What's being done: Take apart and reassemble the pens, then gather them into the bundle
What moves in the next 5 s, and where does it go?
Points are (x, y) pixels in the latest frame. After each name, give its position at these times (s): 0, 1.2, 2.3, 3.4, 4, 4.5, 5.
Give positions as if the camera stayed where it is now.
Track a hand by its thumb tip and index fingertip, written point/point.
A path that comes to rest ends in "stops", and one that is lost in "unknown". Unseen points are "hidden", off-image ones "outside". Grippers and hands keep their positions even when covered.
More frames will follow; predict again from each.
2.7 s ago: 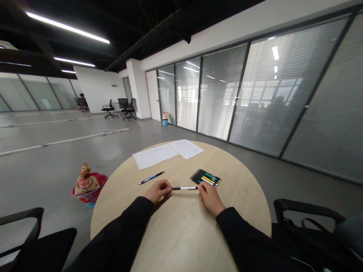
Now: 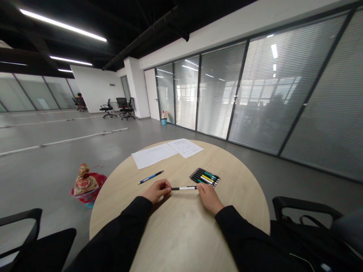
right hand: (198, 184)/(200, 194) (194, 191)/(193, 196) (193, 192)/(192, 195) stops

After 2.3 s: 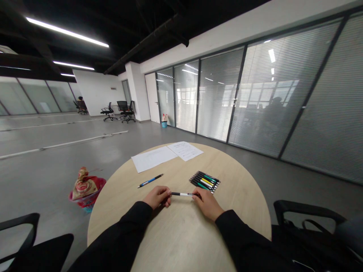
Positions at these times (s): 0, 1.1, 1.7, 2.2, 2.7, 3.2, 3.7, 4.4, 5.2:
left hand: (174, 191)/(170, 198) (174, 191)/(170, 193) (174, 191)/(171, 191) (172, 188)/(168, 195) (173, 190)/(171, 191) (173, 189)/(169, 194) (167, 182)/(161, 192) (172, 197)/(165, 204) (170, 188)/(170, 187)

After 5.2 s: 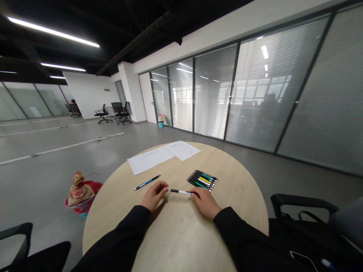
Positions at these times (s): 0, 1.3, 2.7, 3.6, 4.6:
thin ink refill: hidden (167, 182) (179, 195) (180, 195) (178, 199)
left hand: (169, 189)/(168, 188) (161, 183)/(160, 184) (171, 190)/(169, 192) (171, 190)/(169, 192) (162, 194)/(162, 195)
right hand: (192, 194)/(189, 195) (194, 194)/(190, 191) (192, 195)/(190, 194) (190, 198)/(189, 196) (189, 202)/(191, 204)

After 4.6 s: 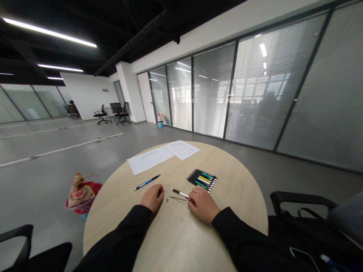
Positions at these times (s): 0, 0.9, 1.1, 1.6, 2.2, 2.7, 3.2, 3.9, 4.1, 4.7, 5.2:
white pen with black grip: (183, 194) (183, 194) (183, 194) (183, 194) (184, 195) (184, 194) (185, 194) (186, 186) (186, 186) (186, 188) (185, 191)
thin ink refill: (178, 199) (179, 200) (179, 200) (179, 200) (179, 200) (183, 203) (172, 189) (164, 186) (165, 186) (166, 186) (169, 190)
left hand: (162, 193)/(162, 195) (159, 189)/(160, 191) (156, 189)/(158, 189) (159, 190)/(161, 191) (174, 199)/(175, 200) (181, 201)/(179, 205) (169, 192)/(172, 193) (161, 188)/(162, 191) (161, 188)/(163, 190) (163, 187)/(165, 190) (167, 189)/(169, 192)
right hand: (190, 201)/(191, 204) (195, 192)/(195, 196) (197, 191)/(196, 195) (196, 191)/(196, 196) (193, 197)/(193, 200) (194, 197)/(195, 200) (195, 195)/(195, 197) (197, 189)/(196, 191) (197, 189)/(196, 191) (197, 190)/(193, 190) (196, 191)/(191, 192)

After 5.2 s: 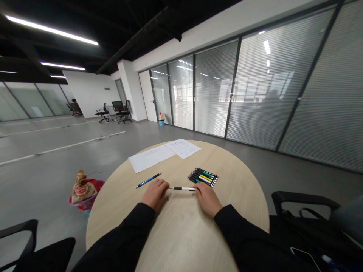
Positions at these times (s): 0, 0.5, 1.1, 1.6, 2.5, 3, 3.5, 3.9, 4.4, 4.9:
small pen spring: (170, 195) (170, 195) hidden hidden hidden hidden hidden hidden (167, 187) (168, 186)
left hand: (168, 187)/(169, 190) (163, 185)/(164, 179) (167, 186)/(169, 187) (167, 187)/(169, 189) (169, 187)/(169, 190) (166, 190)/(171, 189) (169, 193)/(171, 195) (167, 191)/(166, 196) (165, 188)/(166, 191) (165, 187)/(166, 189)

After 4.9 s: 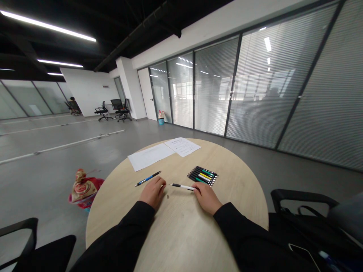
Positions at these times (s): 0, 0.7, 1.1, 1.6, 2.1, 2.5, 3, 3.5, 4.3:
small metal pen tip cone: (168, 196) hidden hidden hidden hidden hidden hidden hidden (167, 184)
left hand: (165, 185)/(166, 188) (168, 187)/(169, 191) (169, 188)/(171, 184) (169, 187)/(170, 190) (169, 188)/(171, 191) (169, 188)/(170, 184) (174, 193)/(167, 197) (169, 188)/(166, 194) (170, 185)/(167, 185)

